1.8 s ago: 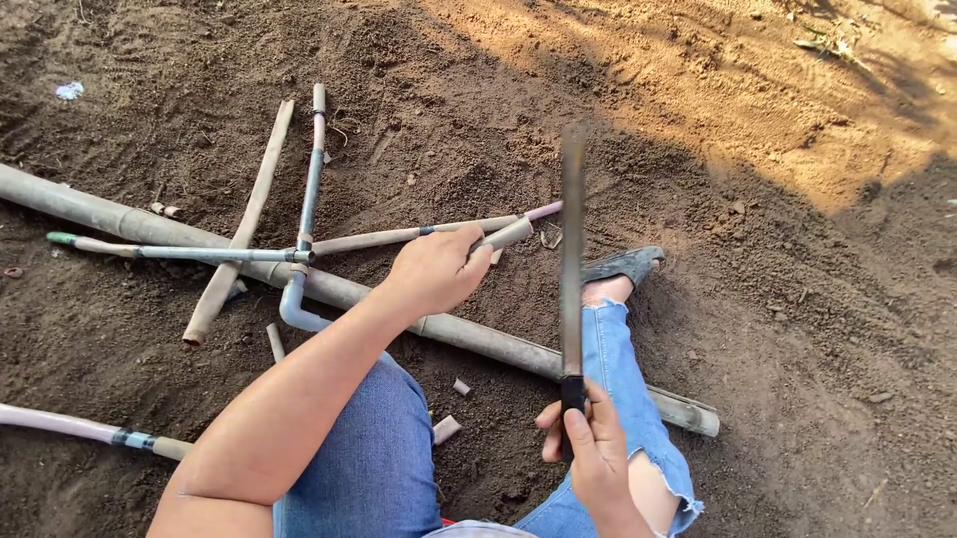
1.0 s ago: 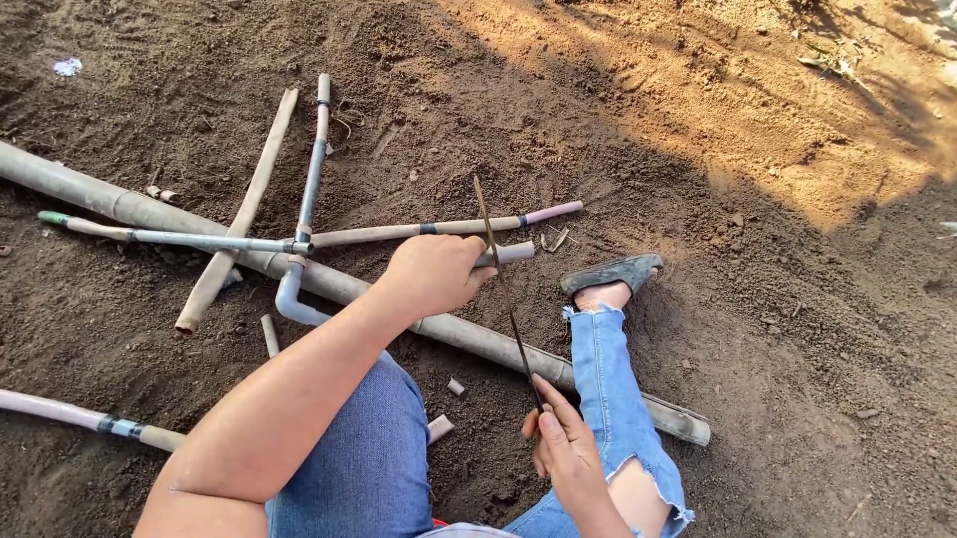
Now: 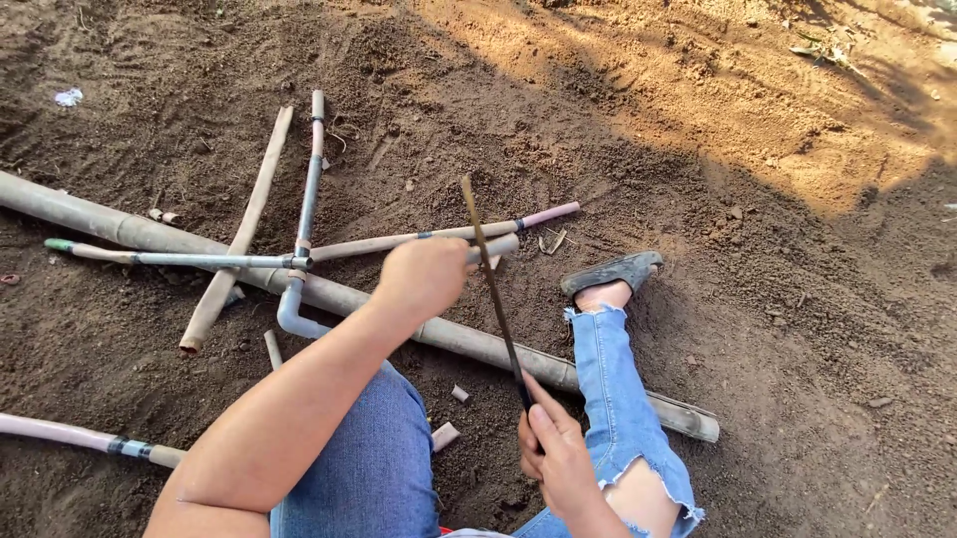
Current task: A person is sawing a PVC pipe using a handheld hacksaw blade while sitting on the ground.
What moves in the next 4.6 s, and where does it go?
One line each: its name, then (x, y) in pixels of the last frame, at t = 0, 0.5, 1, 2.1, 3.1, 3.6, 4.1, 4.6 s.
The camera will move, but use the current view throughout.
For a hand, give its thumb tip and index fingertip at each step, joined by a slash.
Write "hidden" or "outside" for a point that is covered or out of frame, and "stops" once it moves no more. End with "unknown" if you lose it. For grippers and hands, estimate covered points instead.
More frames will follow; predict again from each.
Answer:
hacksaw blade with black taped grip: (498, 306) (495, 299) (503, 284) (500, 286) (504, 290) (499, 298) (503, 283) (516, 271)
short gray PVC pipe: (484, 251) (485, 254) (500, 282) (491, 264) (497, 271) (490, 260) (500, 272) (519, 285)
left hand: (460, 266)/(447, 268) (462, 268)/(452, 273) (477, 283)/(469, 273) (462, 270)/(454, 272) (470, 277)/(462, 284) (472, 272)/(460, 274) (470, 276)/(460, 277) (486, 290)/(477, 290)
right hand: (531, 407)/(520, 372) (530, 401)/(518, 365) (530, 384)/(521, 352) (531, 383)/(520, 347) (533, 386)/(523, 351) (532, 395)/(522, 360) (532, 385)/(524, 351) (540, 375)/(532, 342)

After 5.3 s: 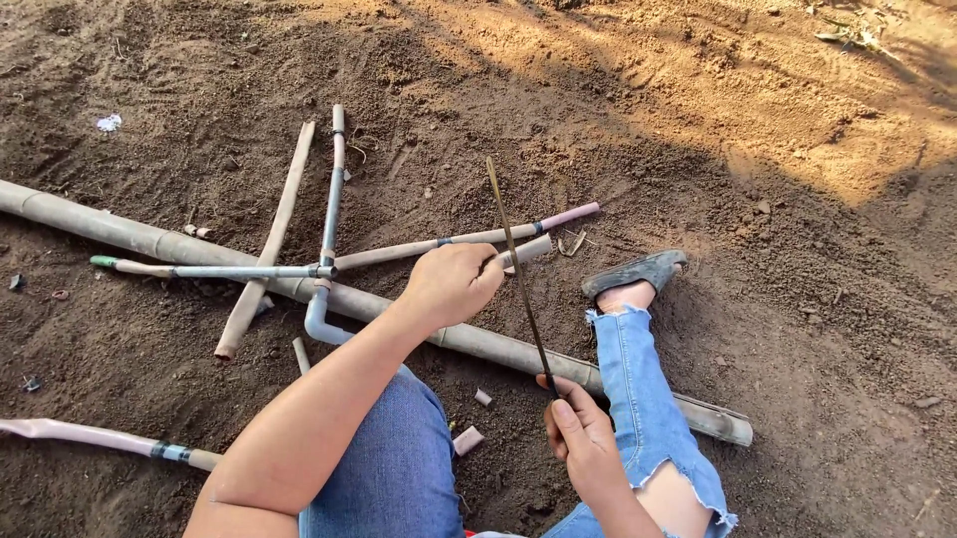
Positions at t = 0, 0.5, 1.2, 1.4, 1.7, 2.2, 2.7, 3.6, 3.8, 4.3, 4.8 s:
hacksaw blade with black taped grip: (523, 290) (519, 309) (521, 307) (518, 304) (512, 306) (522, 286) (516, 291) (506, 302) (512, 284) (505, 299) (501, 295)
short gray PVC pipe: (514, 256) (508, 258) (506, 262) (508, 271) (497, 261) (522, 286) (514, 281) (495, 266) (516, 291) (498, 269) (497, 267)
left hand: (494, 264)/(491, 273) (489, 268)/(479, 276) (490, 277)/(469, 280) (476, 281)/(473, 285) (480, 277)/(461, 279) (494, 298)/(479, 303) (491, 294)/(475, 298) (479, 283)/(457, 286) (496, 302)/(476, 300) (480, 285)/(459, 286) (480, 282)/(459, 286)
right hand: (558, 403)/(540, 381) (557, 423)/(554, 374) (552, 418)/(553, 360) (547, 415)/(549, 355) (543, 417)/(543, 359) (546, 402)/(551, 344) (543, 403)/(544, 343) (537, 417)/(535, 356) (541, 400)/(541, 342) (535, 409)/(532, 351) (533, 410)/(530, 352)

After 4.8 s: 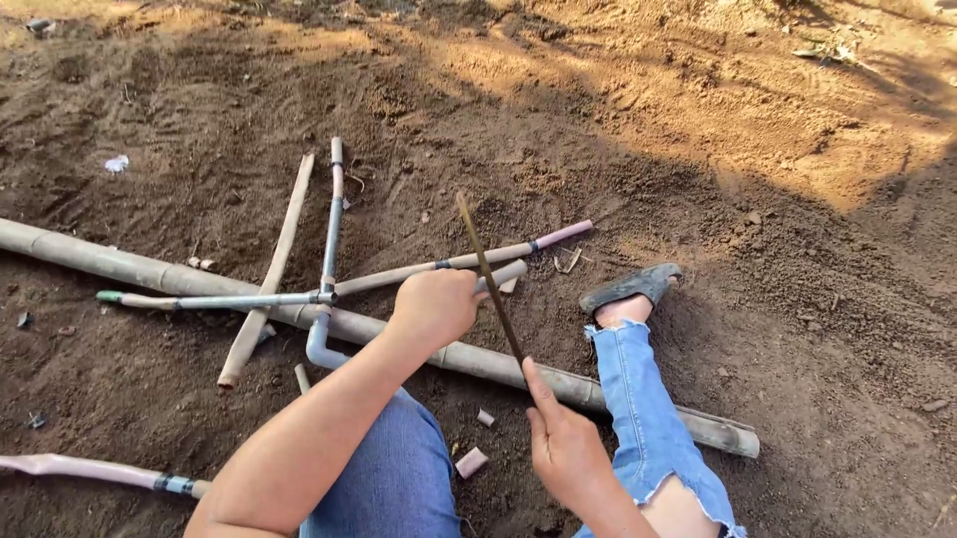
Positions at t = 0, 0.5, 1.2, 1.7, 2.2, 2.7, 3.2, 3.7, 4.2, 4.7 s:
hacksaw blade with black taped grip: (498, 306) (506, 293) (499, 298) (513, 282) (511, 287) (501, 296) (498, 307) (502, 294) (511, 282) (506, 295)
short gray PVC pipe: (493, 279) (511, 301) (495, 272) (520, 294) (518, 297) (499, 278) (490, 275) (506, 292) (518, 292) (504, 273)
left hand: (478, 295)/(457, 300) (478, 311)/(497, 306) (480, 287)/(459, 290) (490, 307)/(480, 308) (483, 307)/(475, 309) (467, 294)/(463, 296) (465, 293)/(451, 297) (468, 307)/(473, 308) (483, 302)/(479, 305) (474, 296)/(471, 300)
right hand: (534, 419)/(529, 361) (540, 408)/(538, 348) (541, 410)/(534, 352) (546, 397)/(544, 337) (541, 400)/(540, 341) (536, 411)/(533, 351) (534, 418)/(528, 358) (536, 404)/(533, 344) (547, 395)/(543, 337) (541, 408)/(537, 350)

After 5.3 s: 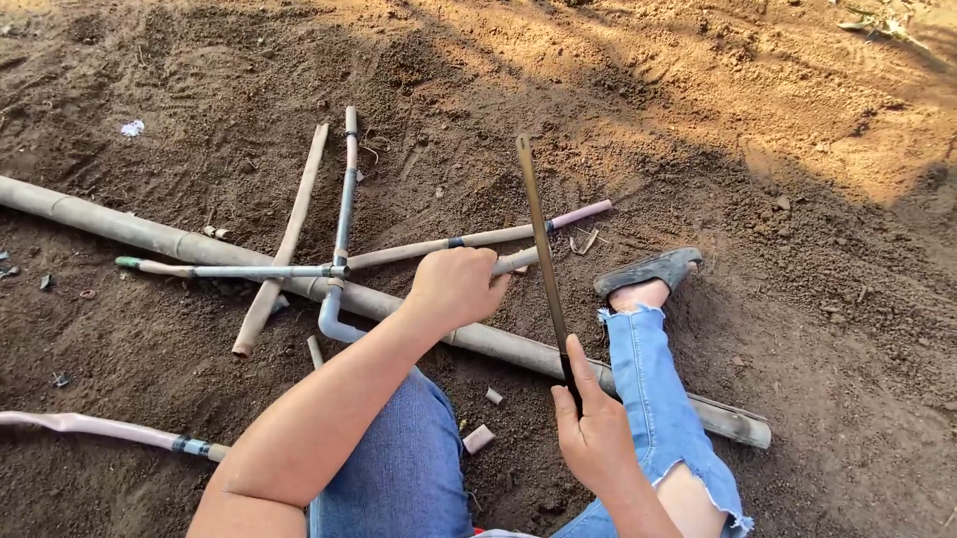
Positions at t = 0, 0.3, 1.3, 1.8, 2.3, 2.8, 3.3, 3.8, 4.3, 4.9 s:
hacksaw blade with black taped grip: (547, 272) (533, 286) (523, 304) (523, 292) (526, 288) (521, 282) (515, 290) (514, 287) (512, 302) (557, 275)
short gray PVC pipe: (510, 263) (519, 255) (508, 249) (520, 277) (525, 277) (525, 283) (508, 255) (506, 249) (495, 252) (506, 262)
left hand: (502, 277)/(478, 279) (499, 264)/(493, 280) (490, 264)/(472, 260) (482, 284)/(511, 259) (498, 287)/(489, 280) (494, 287)/(490, 286) (478, 268)/(470, 273) (479, 268)/(467, 270) (469, 266)/(457, 268) (473, 275)/(465, 279)
right hand: (558, 398)/(568, 340) (552, 407)/(560, 349) (557, 421)/(556, 365) (557, 406)/(553, 348) (556, 397)/(555, 341) (550, 395)/(551, 335) (548, 405)/(547, 345) (547, 403)/(546, 346) (552, 412)/(548, 357) (553, 410)/(570, 354)

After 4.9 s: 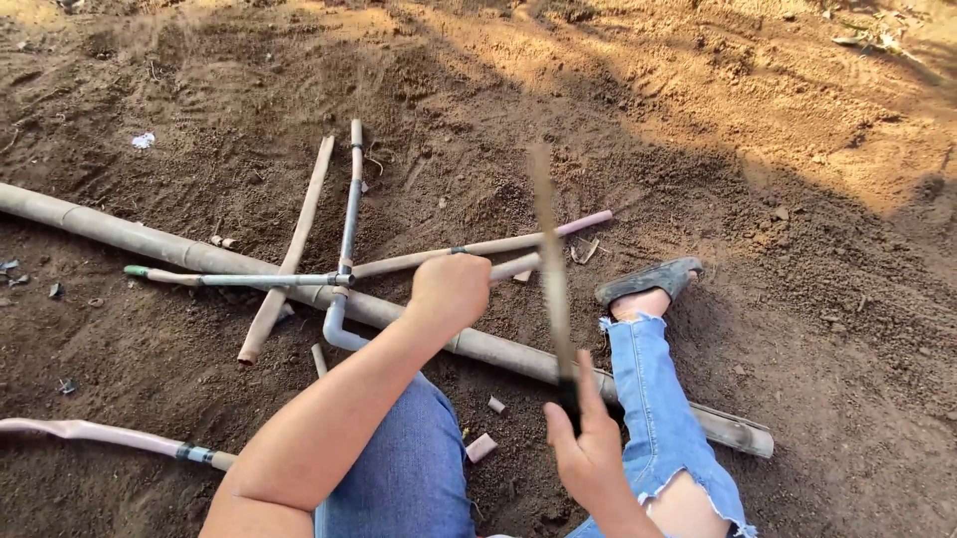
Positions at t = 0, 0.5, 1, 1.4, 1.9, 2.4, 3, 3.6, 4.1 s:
hacksaw blade with black taped grip: (555, 281) (496, 416) (485, 419) (475, 421) (534, 331) (521, 314) (522, 305) (511, 321) (509, 316)
short gray PVC pipe: (505, 269) (437, 230) (442, 233) (465, 225) (502, 245) (506, 254) (507, 266) (488, 266) (490, 266)
left hand: (472, 281)/(465, 286) (429, 246)/(412, 255) (435, 252)/(417, 258) (458, 237)/(446, 252) (482, 258)/(488, 265) (481, 270)/(490, 263) (488, 278)/(467, 282) (473, 281)/(457, 285) (464, 292)/(457, 297)
right hand: (551, 415)/(568, 359) (513, 517)/(516, 534) unknown

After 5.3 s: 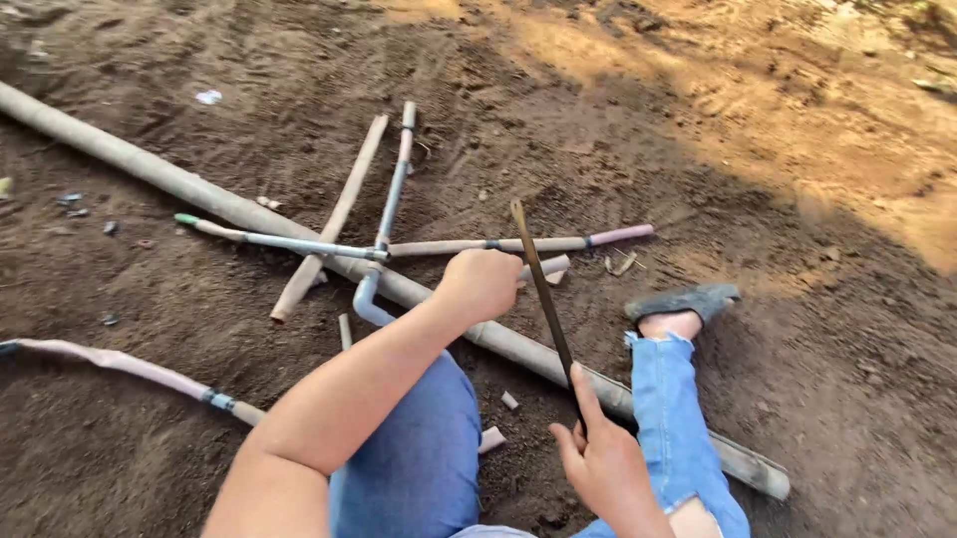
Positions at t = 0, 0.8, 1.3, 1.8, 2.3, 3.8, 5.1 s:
hacksaw blade with black taped grip: (550, 315) (578, 285) (557, 294) (553, 294) (550, 302) (545, 310) (558, 317)
short gray PVC pipe: (534, 271) (541, 265) (548, 265) (552, 272) (545, 265) (537, 241) (549, 264)
left hand: (515, 291)/(501, 290) (532, 276)/(509, 270) (533, 275)/(513, 277) (535, 281)/(515, 287) (532, 285)/(516, 285) (511, 253)/(502, 251) (530, 275)/(513, 273)
right hand: (559, 432)/(579, 364) (569, 414)/(600, 354) (559, 418)/(582, 357) (561, 417)/(581, 358) (561, 421)/(580, 361) (562, 419)/(559, 374) (587, 422)/(576, 384)

